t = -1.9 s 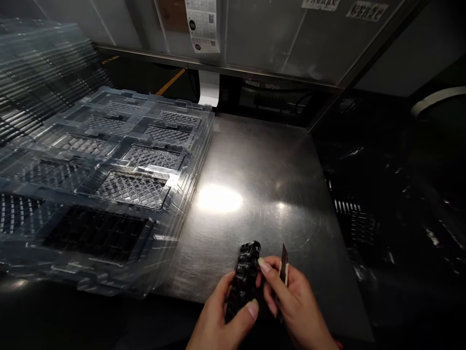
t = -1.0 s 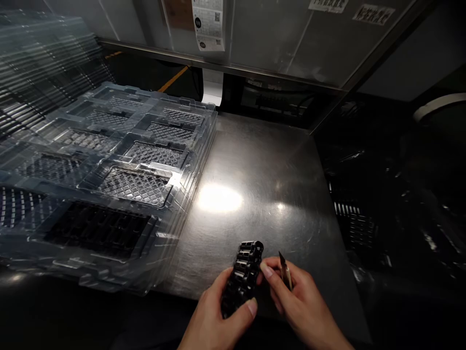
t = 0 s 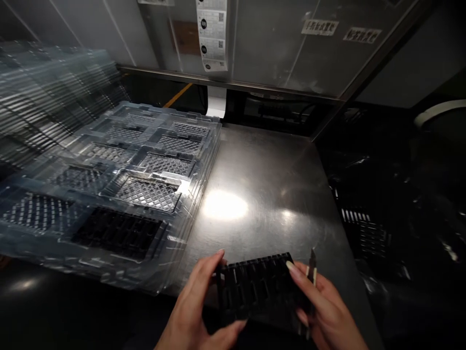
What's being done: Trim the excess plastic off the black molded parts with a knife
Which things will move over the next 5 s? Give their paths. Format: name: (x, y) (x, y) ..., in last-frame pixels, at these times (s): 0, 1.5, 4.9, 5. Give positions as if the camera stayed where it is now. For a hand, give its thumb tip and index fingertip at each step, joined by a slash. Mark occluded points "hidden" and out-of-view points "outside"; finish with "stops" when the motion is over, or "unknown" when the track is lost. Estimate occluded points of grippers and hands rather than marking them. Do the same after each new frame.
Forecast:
utility knife: (312, 276) hidden (335, 308) (340, 295)
black molded plastic part: (258, 289) hidden (139, 188) (139, 188)

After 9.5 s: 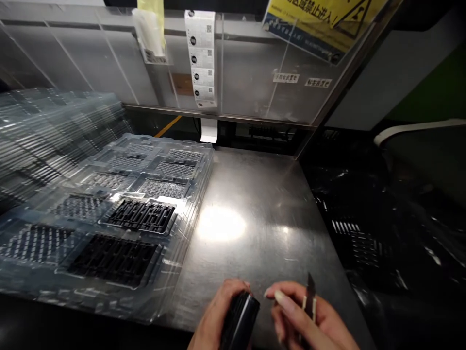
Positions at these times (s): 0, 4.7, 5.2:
utility knife: hidden (297, 309) (282, 296)

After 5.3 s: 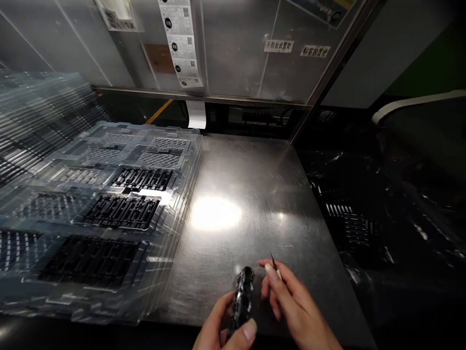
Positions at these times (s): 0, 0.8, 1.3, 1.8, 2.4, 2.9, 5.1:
utility knife: (276, 269) (258, 300) (256, 299) (256, 300) (255, 300) (258, 300) hidden
black molded plastic part: (245, 305) (240, 301) (239, 301) (238, 300) (239, 302) (239, 303) (221, 286)
right hand: (266, 270)/(255, 268) (264, 302)/(260, 319) (263, 301)/(258, 315) (261, 301)/(255, 304) (262, 302)/(257, 312) (264, 307)/(257, 301) unknown

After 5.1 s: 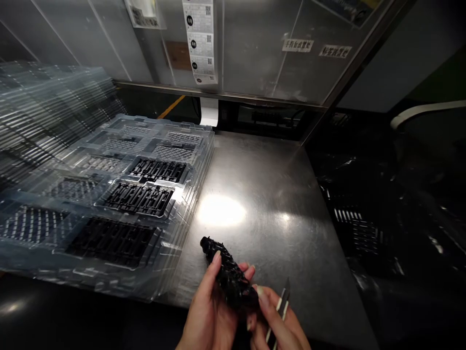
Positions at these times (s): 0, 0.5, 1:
black molded plastic part: (229, 274) (233, 275) (238, 275)
left hand: (222, 255)/(246, 263) (222, 265)/(242, 264) (238, 283)/(251, 289)

